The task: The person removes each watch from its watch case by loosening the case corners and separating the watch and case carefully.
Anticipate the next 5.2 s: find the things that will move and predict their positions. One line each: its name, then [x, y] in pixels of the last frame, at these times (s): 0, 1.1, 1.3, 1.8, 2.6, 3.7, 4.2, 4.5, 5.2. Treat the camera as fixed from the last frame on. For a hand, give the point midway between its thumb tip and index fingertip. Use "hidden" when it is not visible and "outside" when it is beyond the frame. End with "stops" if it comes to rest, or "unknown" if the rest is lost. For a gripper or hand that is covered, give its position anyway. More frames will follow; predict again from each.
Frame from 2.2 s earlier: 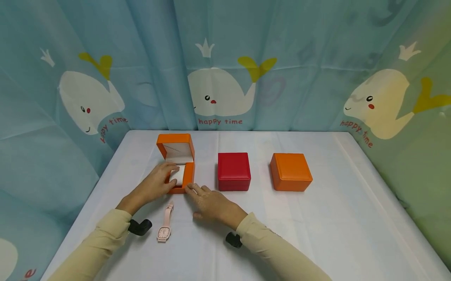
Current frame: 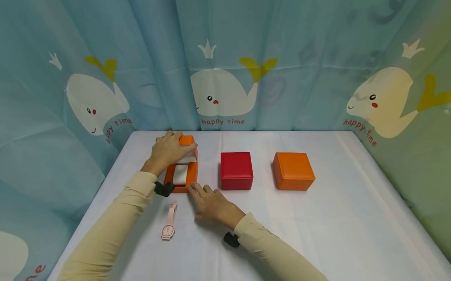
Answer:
left hand: [188, 140] [189, 150] [188, 151] [187, 152] [186, 156] [188, 166] [188, 169] stops
right hand: [191, 202] [190, 203] [190, 204] [190, 203] [191, 202] [191, 204] [191, 204] [192, 204] [198, 220]

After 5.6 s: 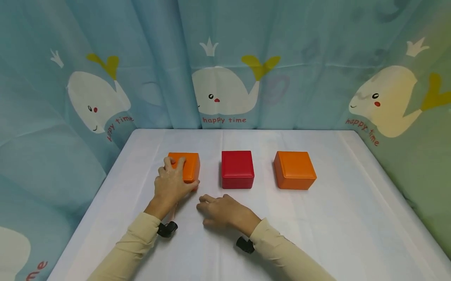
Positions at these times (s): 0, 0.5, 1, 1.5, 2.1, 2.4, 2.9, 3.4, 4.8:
left hand: [190, 170] [192, 169] [205, 170] [218, 169] [231, 168] [230, 170] [233, 169] [234, 167] [233, 161]
right hand: [202, 216] [212, 209] [227, 200] [243, 182] [246, 176] stops

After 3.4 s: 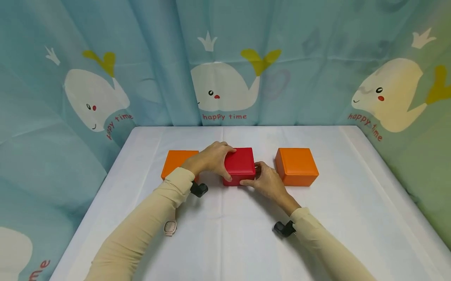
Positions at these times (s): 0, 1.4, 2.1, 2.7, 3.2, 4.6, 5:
red watch box: [239, 166] [239, 165] [238, 164] [239, 163] [238, 157] stops
left hand: [234, 165] [234, 158] [233, 151] [233, 144] [233, 129] [224, 136] [226, 148]

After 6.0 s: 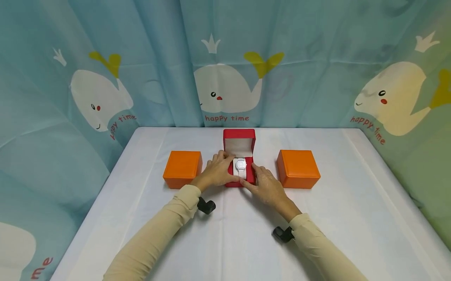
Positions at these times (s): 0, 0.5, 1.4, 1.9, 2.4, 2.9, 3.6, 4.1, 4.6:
white wristwatch: [240, 165] [242, 171] [241, 170] [241, 168] [241, 165] [242, 161] [239, 168] [240, 177] [246, 193]
white watch cushion: [239, 169] [239, 167] [239, 166] [238, 164] [238, 162] [239, 165] [237, 173] [238, 183] [244, 197]
left hand: [239, 167] [239, 169] [240, 168] [240, 167] [239, 164] [239, 162] [237, 171] [238, 180] [243, 193]
right hand: [247, 172] [247, 172] [248, 173] [248, 173] [248, 173] [249, 174] [251, 181] [250, 186] [243, 195]

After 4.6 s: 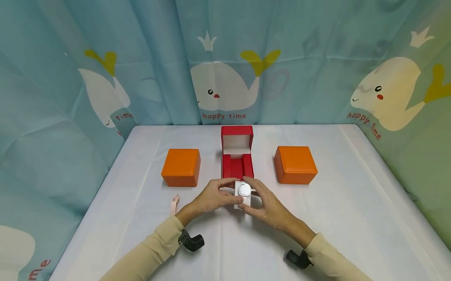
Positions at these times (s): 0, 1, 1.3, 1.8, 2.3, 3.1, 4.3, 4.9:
white wristwatch: [244, 190] [241, 195] [242, 198] [244, 196] [246, 203] [246, 207] [249, 200] [247, 203]
white watch cushion: [242, 194] [238, 200] [238, 201] [238, 199] [239, 204] [239, 209] [238, 202] [237, 200]
left hand: [241, 190] [239, 197] [239, 197] [239, 197] [240, 202] [239, 207] [236, 199] [236, 198]
right hand: [241, 193] [237, 202] [238, 204] [239, 201] [241, 199] [241, 204] [246, 199] [245, 194]

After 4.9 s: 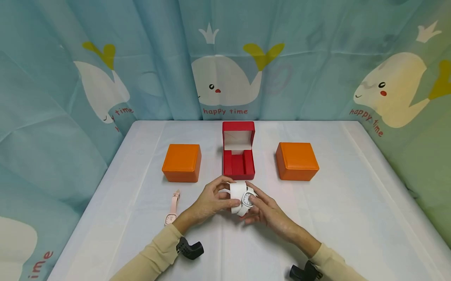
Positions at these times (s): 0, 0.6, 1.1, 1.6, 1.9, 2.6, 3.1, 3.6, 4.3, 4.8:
white wristwatch: [249, 200] [253, 207] [252, 212] [243, 219] [243, 219] [243, 218] [241, 221] stops
white watch cushion: [238, 197] [232, 189] [234, 190] [230, 186] [229, 185] [226, 182] [227, 182] [226, 179] [230, 181] [231, 177]
left hand: [238, 194] [231, 187] [232, 188] [229, 183] [227, 181] [224, 179] [222, 177] [224, 175] [230, 181] [231, 177]
right hand: [247, 191] [252, 191] [251, 195] [242, 205] [243, 200] [243, 206] [242, 205] [239, 208] [242, 198] [251, 174]

